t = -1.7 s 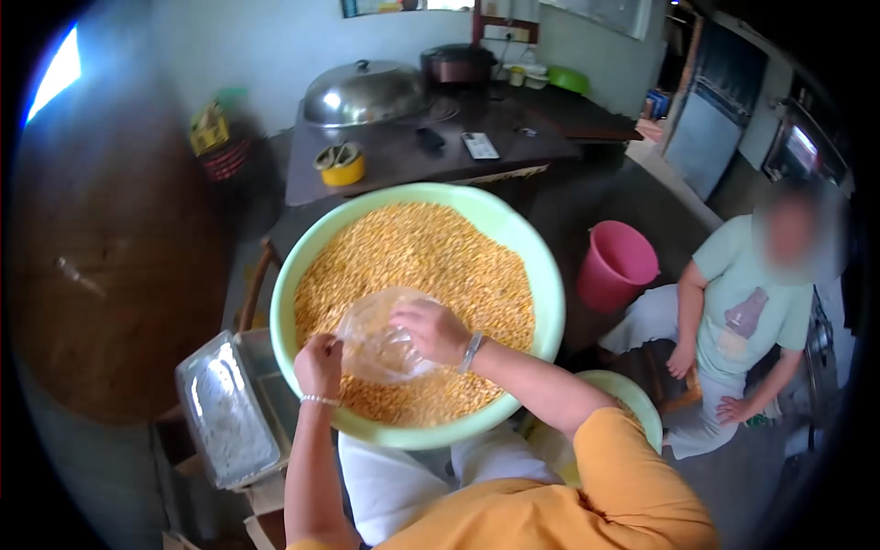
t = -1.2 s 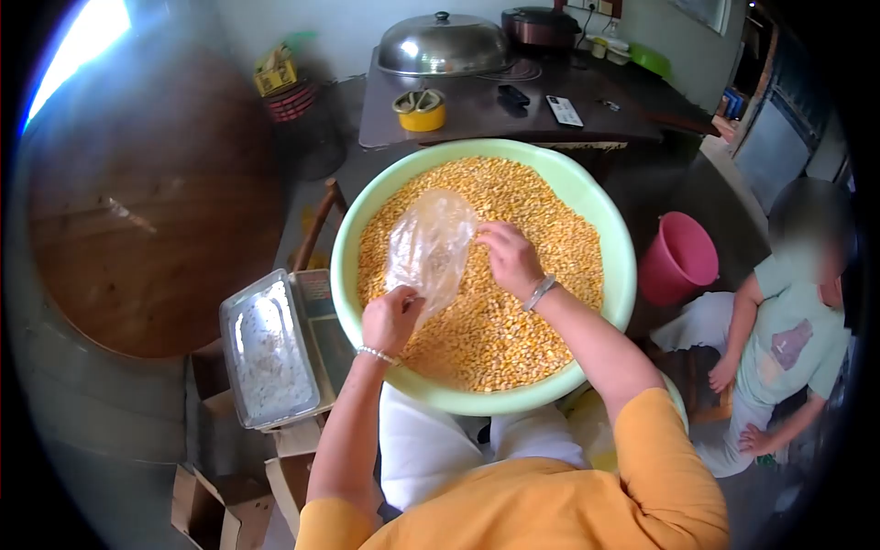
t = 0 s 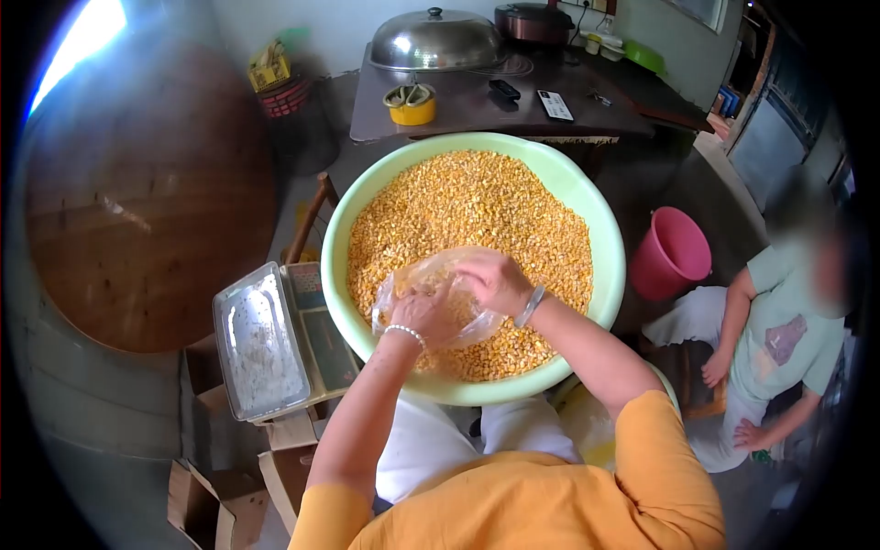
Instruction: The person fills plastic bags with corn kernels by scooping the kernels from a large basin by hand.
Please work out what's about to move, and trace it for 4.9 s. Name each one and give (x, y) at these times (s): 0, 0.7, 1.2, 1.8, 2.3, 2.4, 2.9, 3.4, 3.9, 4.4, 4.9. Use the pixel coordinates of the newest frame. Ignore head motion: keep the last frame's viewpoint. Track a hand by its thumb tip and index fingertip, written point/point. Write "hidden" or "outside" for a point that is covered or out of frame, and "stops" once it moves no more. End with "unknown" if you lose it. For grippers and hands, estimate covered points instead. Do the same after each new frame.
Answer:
left hand: (459, 328)/(447, 279) (461, 316)/(448, 290) (483, 328)/(476, 317) (462, 337)/(451, 308) (394, 308)/(381, 282) (394, 304)/(381, 283) (404, 298)/(383, 284) (407, 310)/(390, 278) (392, 309)/(382, 281) stops
right hand: (462, 273)/(453, 267) (499, 272)/(509, 266) (497, 225)/(497, 240) (454, 275)/(448, 274) (461, 311)/(447, 306) (463, 285)/(448, 275) (520, 257)/(522, 247) (489, 272)/(497, 278) (496, 204)/(491, 217) (436, 273)/(426, 268) (480, 252)/(470, 242)

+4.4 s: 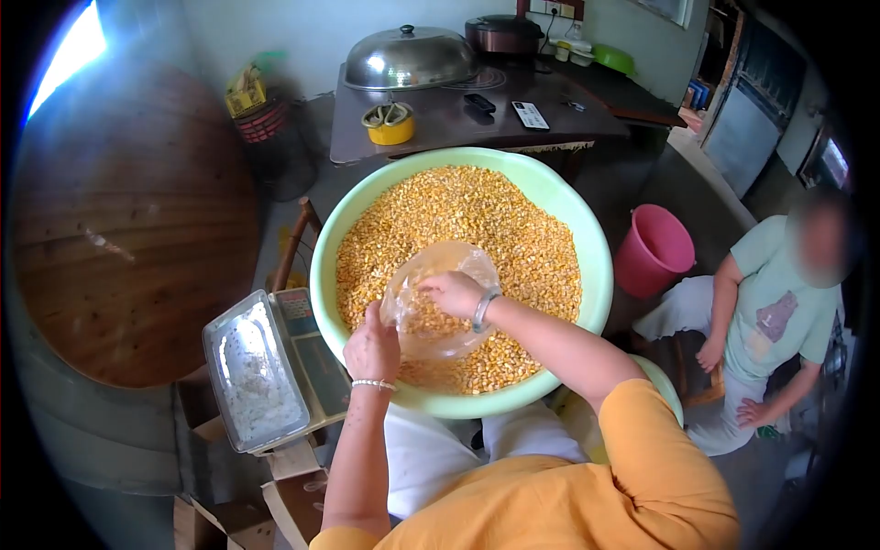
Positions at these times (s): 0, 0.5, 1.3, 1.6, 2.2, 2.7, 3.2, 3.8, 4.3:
left hand: (389, 329)/(377, 304) (390, 328)/(377, 302) (395, 325)/(381, 303) (396, 324)/(379, 304) (384, 321)/(378, 311) (392, 317)/(381, 319) (417, 333)/(423, 307) (419, 334)/(413, 307) (430, 336)/(425, 310)
right hand: (427, 291)/(417, 286) (470, 266)/(460, 256) (480, 300)/(483, 303) (483, 283)/(487, 293) (402, 288)/(400, 297) (485, 315)/(489, 315) (471, 310)/(467, 287) (470, 292)/(460, 262) (523, 236)/(518, 226)

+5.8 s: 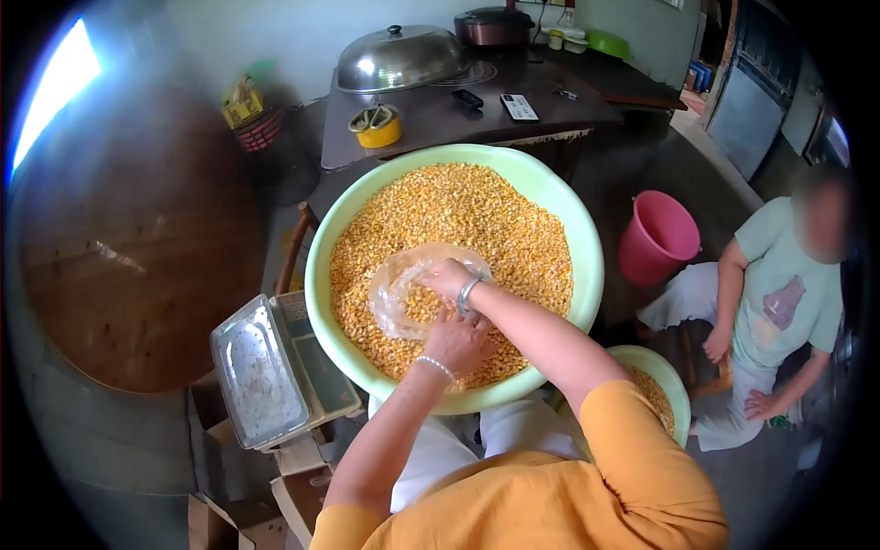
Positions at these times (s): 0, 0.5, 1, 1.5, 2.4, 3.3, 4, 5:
left hand: (491, 349)/(484, 316) (393, 332)/(390, 318) (392, 328)/(387, 318) (458, 335)/(452, 307) (389, 323)/(382, 322) (399, 330)/(394, 320) (399, 334)/(387, 316) (390, 331)/(381, 327)
right hand: (417, 277)/(424, 284) (495, 232)/(488, 231) (517, 264)/(517, 262) (492, 278)/(500, 283) (429, 258)/(437, 270) (491, 289)/(489, 290) (485, 277)/(491, 284) (409, 283)/(414, 290)

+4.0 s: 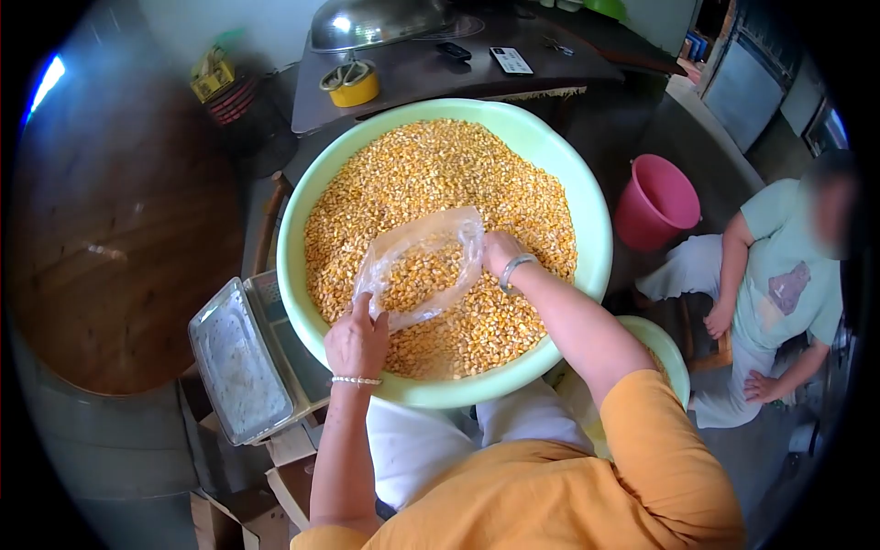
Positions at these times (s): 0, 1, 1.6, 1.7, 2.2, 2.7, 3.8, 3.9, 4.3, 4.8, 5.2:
right hand: (478, 247)/(484, 254) (391, 257)/(398, 265) (497, 233)/(496, 231) (478, 256)/(481, 256) (479, 265)/(481, 270) (475, 266)/(477, 268) (469, 247)/(474, 254) (467, 230)/(470, 243) (528, 198)/(522, 211) (489, 170)/(491, 192) (395, 253)/(406, 259)

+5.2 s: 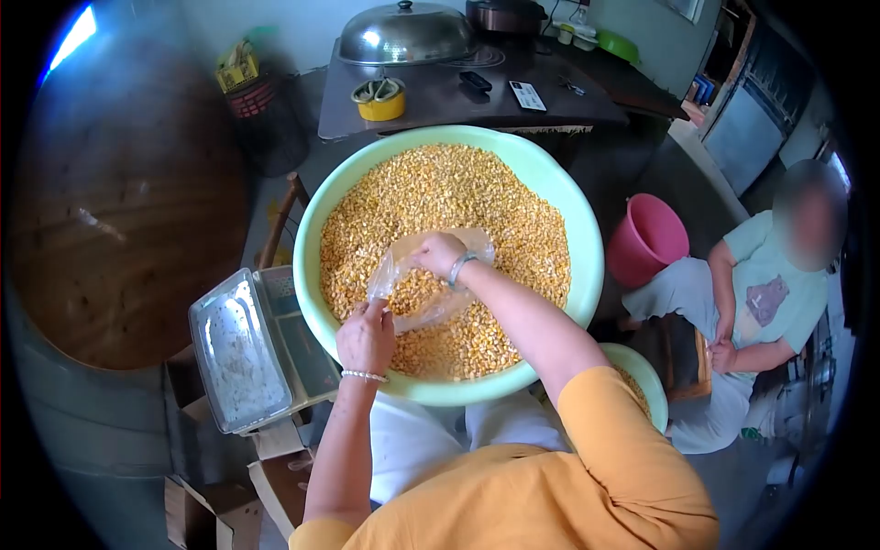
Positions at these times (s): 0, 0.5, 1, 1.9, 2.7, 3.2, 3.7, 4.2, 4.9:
left hand: (385, 318)/(383, 309) (385, 316)/(386, 303) (389, 318)/(382, 294) (407, 319)/(392, 312) (367, 319)/(355, 283) (374, 319)/(364, 286) (385, 313)/(378, 305) (379, 312)/(364, 281) (386, 315)/(361, 282)
right hand: (410, 261)/(419, 268) (466, 293)/(461, 300) (514, 246)/(508, 241) (488, 263)/(488, 275) (385, 285)/(400, 291) (425, 273)/(415, 268) (567, 199)/(553, 213) (485, 284)/(488, 285) (486, 269)/(496, 277)

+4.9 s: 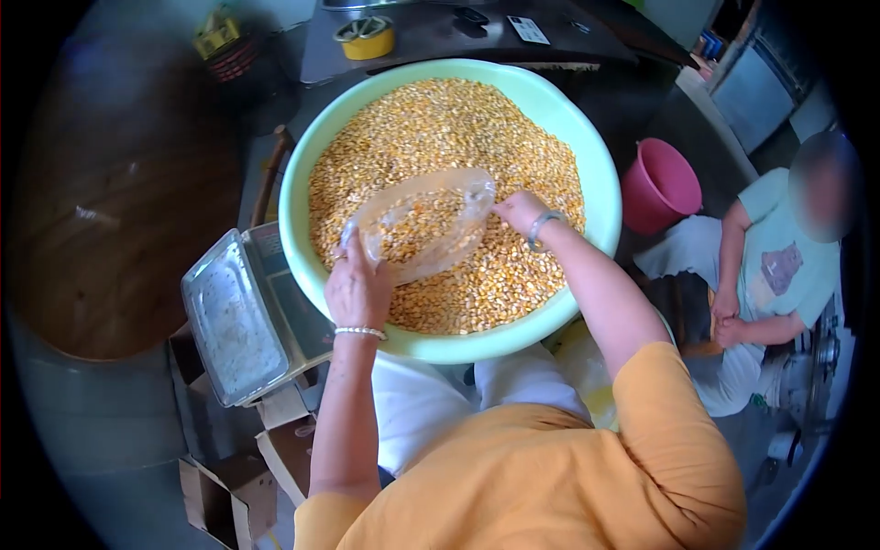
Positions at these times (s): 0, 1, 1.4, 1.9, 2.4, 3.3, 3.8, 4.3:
left hand: (381, 265)/(351, 229) (377, 268)/(344, 225) (380, 262)/(362, 229) (378, 265)/(354, 229) (379, 264)/(354, 229) (380, 268)/(357, 235) (383, 266)/(361, 235) (385, 268)/(367, 239)
right hand: (492, 209)/(504, 219) (471, 155)/(462, 151) (493, 206)/(491, 196) (488, 207)/(495, 215) (505, 172)/(506, 183) (444, 163)/(434, 163) (476, 209)/(483, 208) (477, 211)/(486, 214)

